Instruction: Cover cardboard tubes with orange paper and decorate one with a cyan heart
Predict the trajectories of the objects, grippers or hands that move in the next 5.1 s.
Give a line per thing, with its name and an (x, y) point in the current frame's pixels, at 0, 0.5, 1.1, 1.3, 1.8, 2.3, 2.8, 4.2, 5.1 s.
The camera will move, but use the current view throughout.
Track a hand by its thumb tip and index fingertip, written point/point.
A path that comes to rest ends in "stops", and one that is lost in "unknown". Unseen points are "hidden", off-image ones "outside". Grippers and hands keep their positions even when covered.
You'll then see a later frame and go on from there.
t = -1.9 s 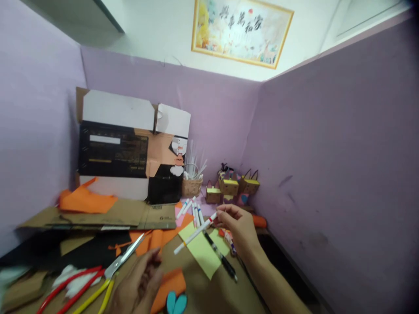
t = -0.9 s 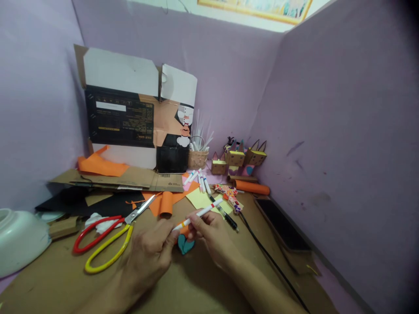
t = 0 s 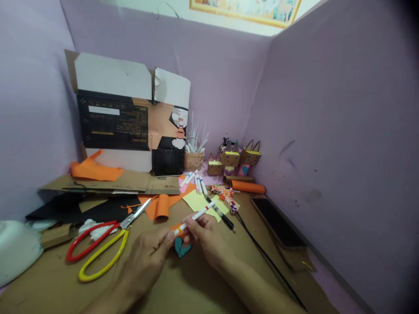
white double-ended marker: (194, 218) (222, 194) (202, 211) (201, 212) (196, 220) (187, 232) (181, 252) (180, 242) (184, 236)
white marker cap (orange end): (175, 232) (162, 223) (174, 230) (173, 229) (175, 231) (202, 254) (205, 271) hidden (198, 258)
white marker cap (red end): (211, 203) (238, 191) (222, 199) (223, 199) (215, 208) (170, 209) (124, 208) hidden hidden
left hand: (177, 232)/(174, 254) (164, 220)/(156, 236) (174, 226)/(171, 249) (173, 225)/(172, 246) (176, 231)/(175, 248) (157, 217)/(164, 206) (128, 204)/(129, 219) (159, 225)/(157, 230) (151, 211)/(158, 215)
right hand: (184, 218)/(184, 226) (218, 189)/(216, 192) (194, 211)/(191, 215) (193, 211)/(191, 216) (184, 222)/(183, 224) (184, 226)/(191, 245) (178, 254)/(193, 269) (173, 247)/(187, 257) (177, 239)/(184, 257)

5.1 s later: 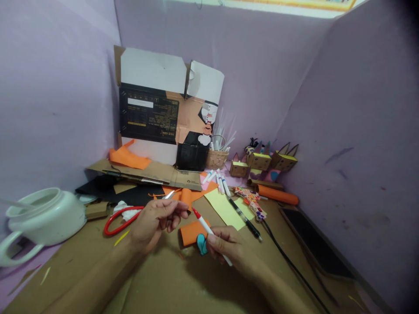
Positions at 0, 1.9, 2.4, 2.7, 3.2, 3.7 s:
white double-ended marker: (212, 235) (229, 211) (225, 212) (224, 215) (207, 236) (204, 237)
white marker cap (red end): hidden hidden hidden hidden (175, 232) (180, 218)
left hand: (182, 203)/(187, 208) (188, 212)/(182, 212) (151, 235)/(152, 239) unknown
right hand: (206, 236)/(210, 255) (214, 232)/(229, 226) (211, 226)/(227, 230) (209, 223)/(225, 234) (204, 236)/(210, 257) (201, 237)/(212, 257)

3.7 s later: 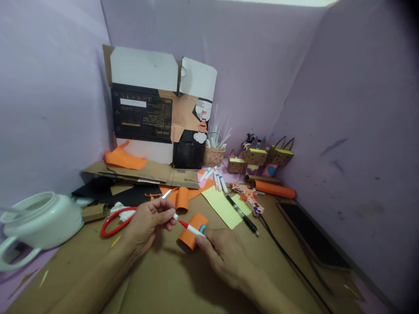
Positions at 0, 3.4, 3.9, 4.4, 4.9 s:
white double-ended marker: (200, 235) (222, 208) (228, 228) (218, 236) (213, 235)
white marker cap (red end): (175, 216) (198, 264) (188, 228) (189, 233) (191, 235)
left hand: (179, 212)/(173, 207) (194, 248)/(198, 261) (189, 230)/(191, 231) (191, 233)/(195, 236) (187, 236)/(198, 237)
right hand: (197, 235)/(208, 254) (222, 207)/(216, 215) (230, 231)/(229, 233) (223, 237)/(221, 241) (213, 230)/(219, 246)

